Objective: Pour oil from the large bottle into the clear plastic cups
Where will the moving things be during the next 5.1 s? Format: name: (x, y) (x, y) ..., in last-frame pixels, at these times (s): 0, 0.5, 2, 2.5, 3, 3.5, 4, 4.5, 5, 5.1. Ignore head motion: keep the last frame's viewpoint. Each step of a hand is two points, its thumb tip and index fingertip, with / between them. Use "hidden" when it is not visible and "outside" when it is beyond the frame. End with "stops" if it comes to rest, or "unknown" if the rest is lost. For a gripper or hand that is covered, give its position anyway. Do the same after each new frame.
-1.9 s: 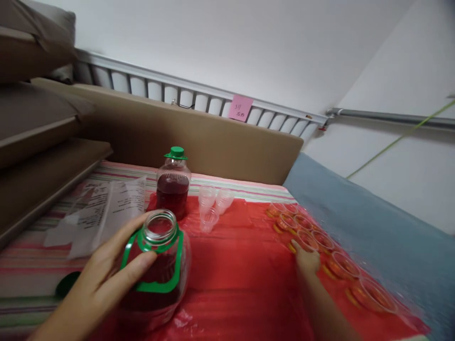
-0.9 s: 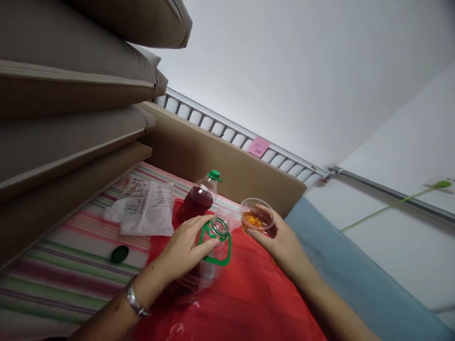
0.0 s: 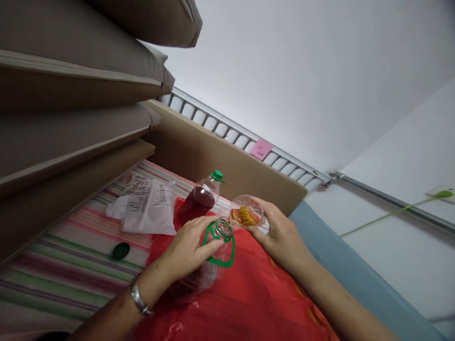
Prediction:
clear plastic cup: (246, 213) (245, 211) (230, 226) (234, 221) (234, 221) (234, 221) hidden hidden hidden hidden
clear plastic cup: (283, 259) (283, 259) (283, 259) (283, 259) (280, 251) (274, 240) (266, 223) (249, 215) stops
left hand: (222, 240)/(224, 220) (222, 241)/(225, 221) (221, 237)/(221, 218) (208, 236)/(209, 217) unknown
right hand: (250, 221)/(245, 200) (257, 218)/(248, 195) (227, 226)/(234, 223) (273, 256)/(278, 256) unknown

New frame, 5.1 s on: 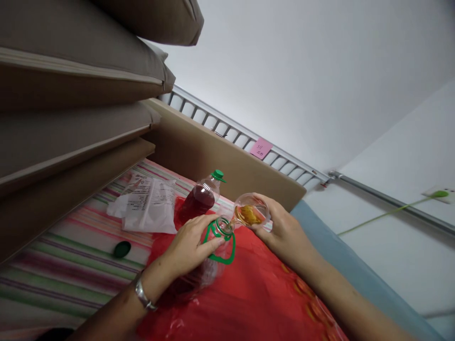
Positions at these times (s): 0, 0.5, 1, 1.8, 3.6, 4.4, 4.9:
clear plastic cup: (250, 211) (250, 207) (239, 213) (245, 223) (254, 217) hidden hidden
clear plastic cup: (273, 243) (273, 243) (273, 243) (273, 243) (279, 238) (255, 217) (248, 214)
left hand: (222, 238)/(224, 219) (222, 238)/(225, 219) (221, 238)/(223, 218) (222, 235)/(222, 217) (209, 240)/(209, 221) (222, 238)/(223, 219) (224, 239)/(226, 220)
right hand: (255, 221)/(248, 198) (258, 215)/(249, 190) (253, 217)/(238, 195) (234, 220)/(241, 216) (274, 235)/(280, 236) (250, 228)/(250, 205) (251, 222)/(244, 201)

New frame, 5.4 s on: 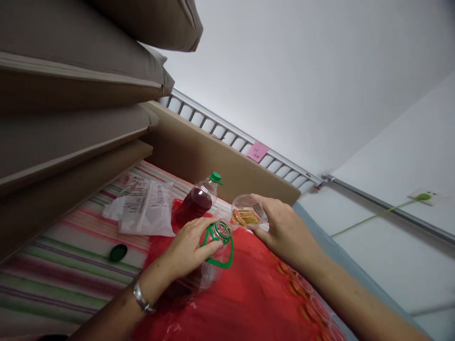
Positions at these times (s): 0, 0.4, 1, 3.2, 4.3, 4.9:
clear plastic cup: (247, 212) (242, 215) (255, 216) (233, 223) stops
clear plastic cup: hidden hidden hidden (333, 313) (242, 217) (244, 212)
right hand: (256, 220)/(245, 201) (254, 218)/(243, 198) (248, 218)/(253, 210) (322, 303)/(328, 302) (240, 225)/(239, 202) (252, 220)/(244, 195)

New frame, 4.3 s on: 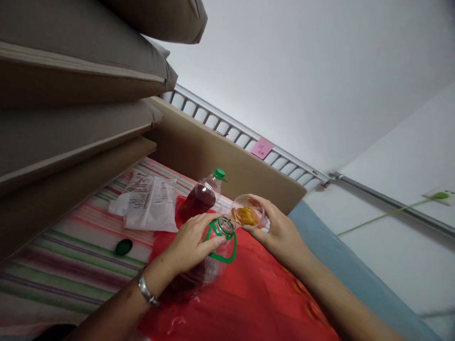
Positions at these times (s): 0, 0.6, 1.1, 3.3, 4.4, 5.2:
clear plastic cup: (247, 213) (250, 209) (242, 212) (240, 237) stops
clear plastic cup: hidden hidden hidden (321, 308) (252, 216) (253, 209)
left hand: (224, 237)/(225, 217) (224, 237)/(227, 219) (222, 237)/(223, 218) (212, 231)/(212, 215) (222, 236)/(224, 218) (223, 237)/(225, 217)
right hand: (246, 222)/(244, 198) (257, 217)/(249, 191) (254, 216)/(241, 194) (315, 295)/(323, 303) (244, 225)/(249, 202) (257, 218)/(252, 195)

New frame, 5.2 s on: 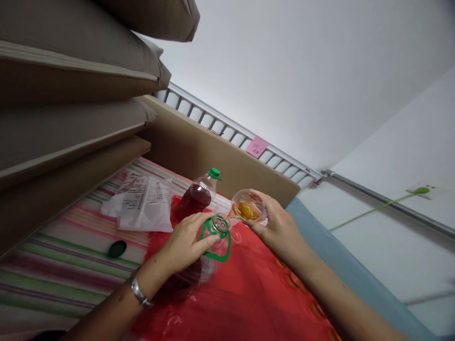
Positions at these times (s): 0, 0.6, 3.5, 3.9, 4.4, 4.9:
clear plastic cup: (247, 207) (242, 206) (236, 235) stops
clear plastic cup: hidden hidden (307, 274) (272, 231) (244, 210) (242, 209)
right hand: (250, 216)/(246, 193) (253, 214)/(243, 191) (298, 266)/(305, 268) (268, 233)/(269, 219) (239, 221)/(240, 198) (244, 217)/(239, 196)

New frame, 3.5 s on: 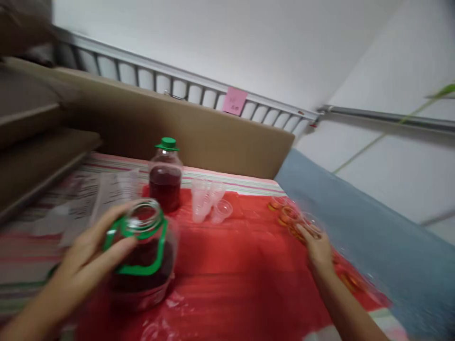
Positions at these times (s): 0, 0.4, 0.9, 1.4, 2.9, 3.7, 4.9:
clear plastic cup: (306, 229) (241, 199) (178, 185) (168, 184) (228, 180) (220, 212) (220, 212)
right hand: (295, 224)/(304, 223) (227, 206)/(236, 185) (162, 206)/(165, 168) (164, 198)/(150, 165) (214, 185)/(225, 172) (242, 253)/(248, 241) unknown

